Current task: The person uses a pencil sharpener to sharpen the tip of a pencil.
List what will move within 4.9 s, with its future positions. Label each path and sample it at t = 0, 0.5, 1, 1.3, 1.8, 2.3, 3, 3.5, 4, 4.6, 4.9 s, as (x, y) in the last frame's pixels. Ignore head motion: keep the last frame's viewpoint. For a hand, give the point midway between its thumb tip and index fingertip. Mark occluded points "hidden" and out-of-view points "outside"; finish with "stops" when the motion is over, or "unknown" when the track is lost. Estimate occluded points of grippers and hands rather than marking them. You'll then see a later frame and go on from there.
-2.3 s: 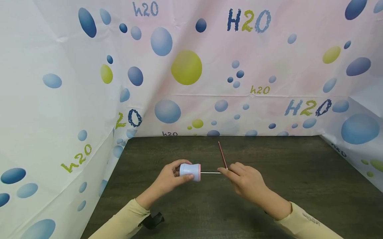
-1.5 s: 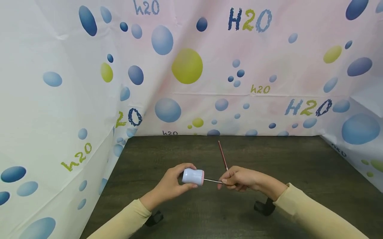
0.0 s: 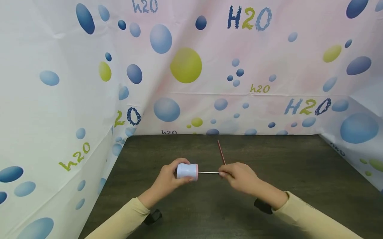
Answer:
light blue pencil sharpener with pink top: (187, 172) (186, 166) (189, 175) (190, 173) (189, 168) (191, 173) (193, 177) (190, 169) (196, 181) (190, 167) (191, 171)
black and silver pencil: (217, 166) (216, 166) (219, 177) (219, 176) (218, 169) (219, 176) (221, 181) (219, 171) (224, 185) (218, 169) (219, 172)
left hand: (191, 173) (190, 166) (192, 175) (192, 173) (193, 167) (194, 173) (195, 177) (194, 167) (198, 180) (193, 165) (195, 171)

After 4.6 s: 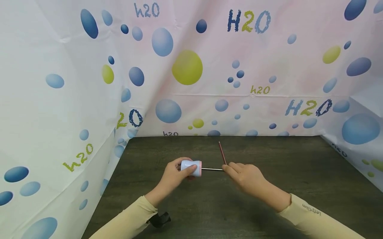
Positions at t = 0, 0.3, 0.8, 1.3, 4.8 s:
left hand: (194, 165) (196, 172) (196, 172) (192, 166) (197, 173)
right hand: (225, 169) (222, 177) (223, 175) (223, 166) (227, 179)

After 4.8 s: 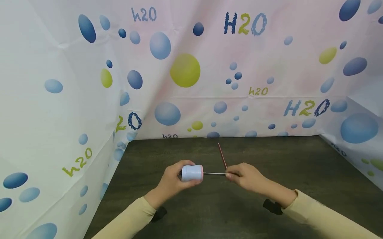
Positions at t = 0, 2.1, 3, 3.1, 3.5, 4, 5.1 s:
right hand: (226, 180) (224, 185) (224, 178) (225, 187) (223, 173) unknown

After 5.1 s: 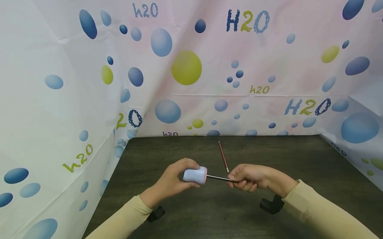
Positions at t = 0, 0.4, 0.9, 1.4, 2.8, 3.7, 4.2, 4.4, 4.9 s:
light blue pencil sharpener with pink top: (195, 175) (194, 174) (193, 174) (156, 156) (151, 158) (154, 159) (156, 159) stops
black and silver pencil: (224, 179) (223, 177) (222, 177) (245, 169) (246, 157) (237, 149) (228, 147) (226, 148) (218, 149)
left hand: (198, 179) (197, 178) (195, 178) (162, 158) (155, 158) (157, 159) (159, 160) stops
right hand: (231, 184) (229, 182) (229, 182) (253, 174) (245, 163) (235, 153) (227, 151) (225, 151) (217, 152)

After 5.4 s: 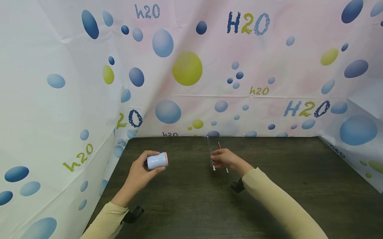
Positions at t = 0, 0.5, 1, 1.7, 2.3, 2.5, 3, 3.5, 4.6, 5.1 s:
light blue pencil sharpener with pink top: (158, 161) (159, 162) (159, 161) (159, 162) (159, 162) (160, 163) (162, 165) (161, 163) (165, 151) (168, 145)
left hand: (160, 161) (162, 162) (162, 162) (162, 162) (162, 163) (163, 164) (164, 166) (164, 163) (164, 152) (167, 145)
right hand: (212, 156) (207, 158) (205, 160) (205, 160) (205, 161) (205, 161) (205, 161) (205, 166) (207, 180) unknown

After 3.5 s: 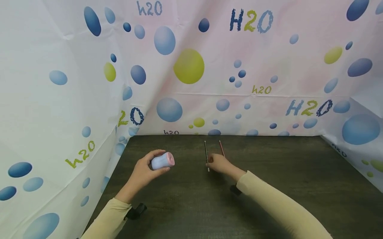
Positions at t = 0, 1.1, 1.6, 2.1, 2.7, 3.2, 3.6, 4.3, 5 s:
light blue pencil sharpener with pink top: (163, 161) (166, 149) (169, 143) (169, 140) (169, 140) (170, 143) (171, 146) stops
left hand: (165, 161) (165, 150) (168, 143) (168, 140) (167, 140) (168, 143) (169, 146) (170, 148) (163, 143)
right hand: (206, 164) (208, 179) unknown

